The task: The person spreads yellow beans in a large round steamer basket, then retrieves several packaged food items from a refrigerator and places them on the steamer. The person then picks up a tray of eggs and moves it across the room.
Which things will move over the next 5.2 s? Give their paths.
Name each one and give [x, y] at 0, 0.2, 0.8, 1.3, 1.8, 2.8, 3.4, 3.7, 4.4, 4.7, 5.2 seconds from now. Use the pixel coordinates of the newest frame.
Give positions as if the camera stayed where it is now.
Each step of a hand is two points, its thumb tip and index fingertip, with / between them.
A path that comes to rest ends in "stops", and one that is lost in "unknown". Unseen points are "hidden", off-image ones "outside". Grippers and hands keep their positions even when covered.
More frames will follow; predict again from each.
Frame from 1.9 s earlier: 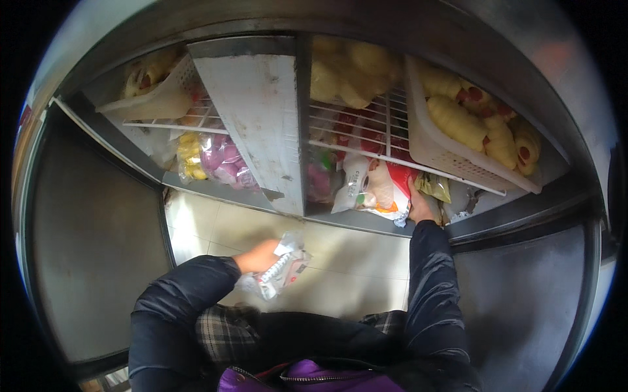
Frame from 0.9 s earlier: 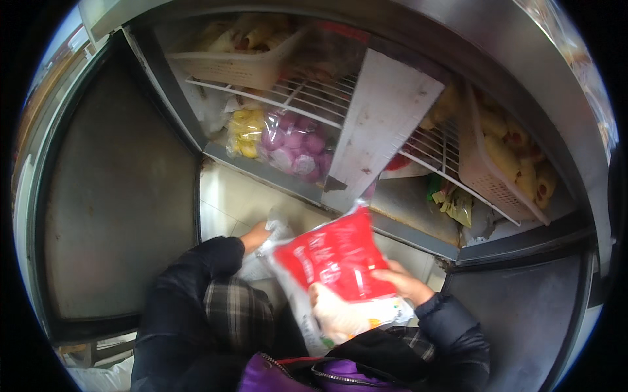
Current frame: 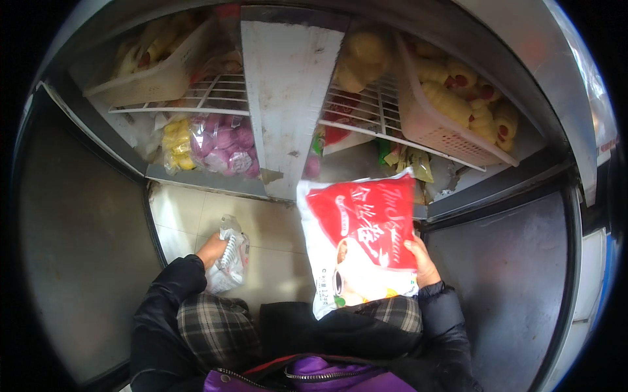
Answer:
clear plastic food bag with white label: [228, 259] [241, 263] [269, 292] [251, 295] [270, 273] [270, 281] [267, 279] [277, 266] [288, 268] [292, 273] [349, 245]
red and white bag of rolls: [361, 240] [399, 244] hidden hidden hidden hidden hidden hidden hidden hidden hidden
second red and white bag of rolls: [343, 127] [343, 127] [343, 127] [343, 127] [343, 127] [344, 121] [349, 151] [363, 164] stops
pale yellow and pink food bag: [412, 163] [412, 163] [412, 163] [412, 163] [412, 163] [412, 163] [412, 163] [416, 163] [416, 190] [412, 213] [399, 236]
left hand: [234, 240]/[238, 239] [255, 246]/[260, 244] [307, 264]/[310, 264] [304, 262]/[306, 265] [286, 252]/[290, 246] [273, 268]/[275, 265] [273, 269]/[278, 262] [284, 260]/[287, 254] [285, 257]/[288, 254] [306, 245]/[300, 242] [321, 232]/[322, 232]
right hand: [405, 241]/[394, 231] [451, 269]/[439, 248] [598, 232]/[568, 190] unknown

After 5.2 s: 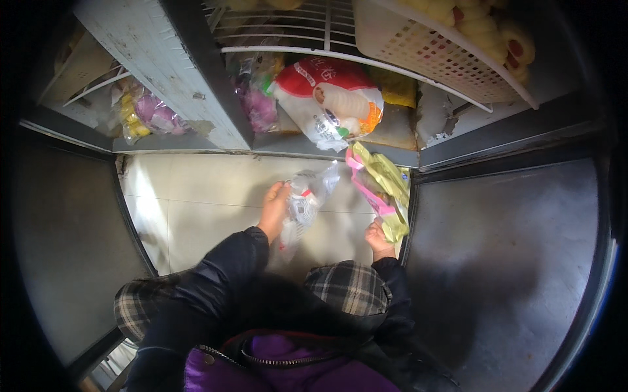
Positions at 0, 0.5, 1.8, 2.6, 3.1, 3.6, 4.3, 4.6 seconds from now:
clear plastic food bag with white label: [304, 204] [305, 202] [305, 202] [305, 202] [305, 202] [329, 214] [312, 209] [298, 219]
pale yellow and pink food bag: [380, 190] [378, 197] [358, 209] hidden hidden hidden hidden hidden
pale wrapped rice rolls: hidden hidden hidden [391, 224] [377, 218] [400, 217] [326, 216] [310, 208]
left hand: [286, 185]/[290, 184] [341, 196]/[351, 192] [331, 192]/[329, 177] unknown
right hand: [395, 218]/[388, 221] [389, 218]/[382, 223] [374, 211]/[358, 199] [394, 229]/[384, 213] [391, 218]/[376, 202] [400, 219]/[407, 211] [327, 227]/[318, 217] [312, 213]/[312, 206]

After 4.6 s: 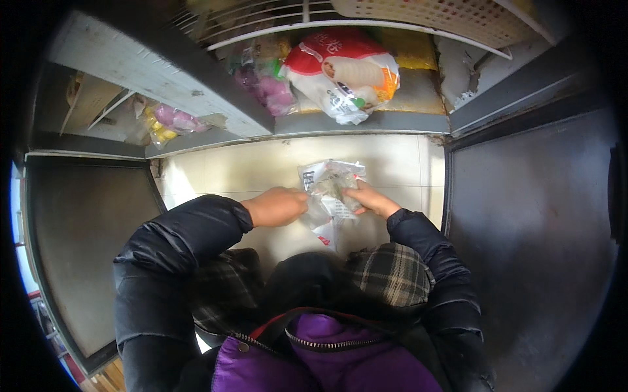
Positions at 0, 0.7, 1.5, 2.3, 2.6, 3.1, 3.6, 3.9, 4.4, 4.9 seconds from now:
clear plastic food bag with white label: [329, 199] [327, 202] [329, 211] [319, 205] [317, 205] [318, 211] [329, 213] [357, 165] [416, 88] [437, 71]
bright yellow and green food bag: [409, 50] [409, 50] [409, 50] [409, 50] [426, 45] [434, 52] [439, 93] [478, 140] [463, 206] [463, 204]
left hand: [297, 215]/[297, 213] [292, 220]/[292, 218] [310, 199]/[315, 196] [302, 194]/[300, 196] [297, 204]/[296, 205] [294, 209]/[292, 213] [301, 199]/[298, 204] [312, 153]/[313, 161] [397, 50]/[398, 52] [431, 69]/[417, 48]
right hand: [343, 192]/[344, 185] [359, 192]/[360, 199] [348, 198]/[347, 197] [374, 72]/[373, 77] [384, 54]/[377, 59] [396, 90]/[392, 98] [424, 114]/[426, 123] [425, 162]/[423, 170] [441, 214]/[447, 226] [428, 220]/[432, 229]

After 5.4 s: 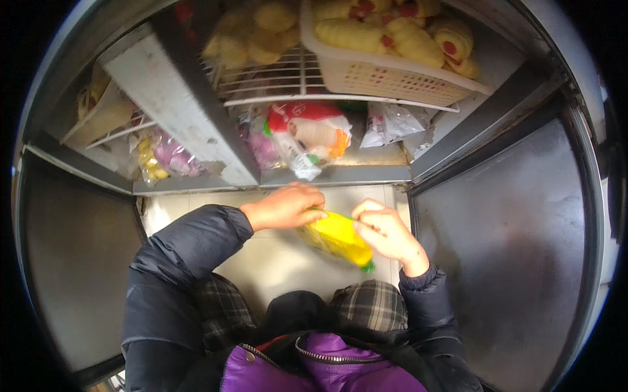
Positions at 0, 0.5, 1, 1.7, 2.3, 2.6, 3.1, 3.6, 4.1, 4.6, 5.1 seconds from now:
bright yellow and green food bag: [337, 237] [282, 226] [258, 231] [265, 229] [252, 233] [257, 230] [240, 266] [244, 309] [244, 311] [253, 304] [237, 231]
left hand: [323, 221]/[321, 211] [309, 208]/[305, 207] [298, 213]/[302, 209] [301, 213]/[300, 211] [293, 219]/[295, 215] [293, 220]/[296, 216] [253, 310]/[269, 311] [232, 361]/[231, 353] [237, 368]/[226, 360] [228, 345]/[230, 344] [228, 249]/[236, 240]
right hand: [359, 228]/[364, 231] [322, 206]/[337, 212] [306, 208]/[307, 202] [314, 210]/[315, 203] [306, 215]/[307, 209] [308, 213]/[313, 214] [291, 323]/[287, 322] [264, 378]/[264, 375] [243, 336]/[259, 351] [267, 346]/[282, 354] [365, 203]/[358, 219]

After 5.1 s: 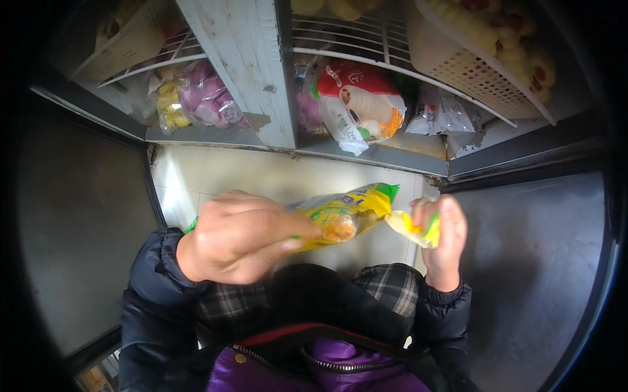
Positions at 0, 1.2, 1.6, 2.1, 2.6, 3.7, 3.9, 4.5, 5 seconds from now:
bright yellow and green food bag: [329, 219] [352, 202] [420, 251] hidden hidden hidden hidden hidden hidden
dark wrapped rice roll: hidden [362, 196] [466, 245] hidden hidden hidden hidden hidden hidden
left hand: [296, 234]/[309, 225] [346, 200]/[346, 196] [424, 239]/[419, 232] unknown
right hand: [441, 200]/[428, 214] [341, 206]/[347, 190] [473, 248]/[452, 240] unknown

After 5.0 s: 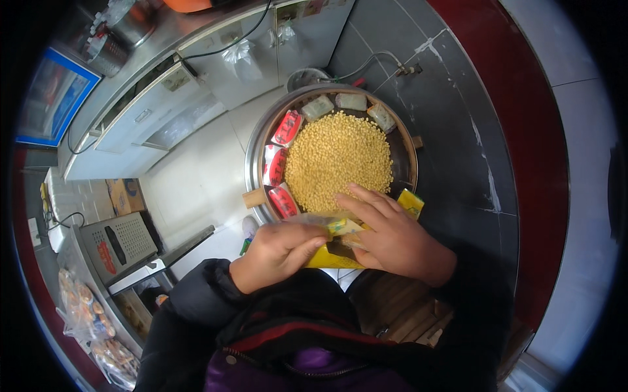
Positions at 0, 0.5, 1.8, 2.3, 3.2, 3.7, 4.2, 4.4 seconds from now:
bright yellow and green food bag: [332, 240] [337, 245] [315, 246] [305, 235] [284, 220] [265, 223] [278, 217] [281, 214]
second dark wrapped rice roll: hidden hidden hidden hidden [405, 220] [407, 157] [402, 164] [405, 167]
left hand: [322, 245]/[322, 238] [339, 255]/[336, 252] [256, 211]/[297, 203] [228, 207]/[267, 177] [215, 214]/[249, 194] [196, 212]/[233, 189] [205, 211]/[240, 189] [208, 211]/[243, 189]
right hand: [358, 244]/[358, 236] [354, 250]/[356, 241] [356, 238]/[361, 193] [376, 247]/[381, 215] [430, 221]/[425, 226] [408, 160]/[419, 154] [401, 162]/[407, 152] [405, 169]/[413, 163]

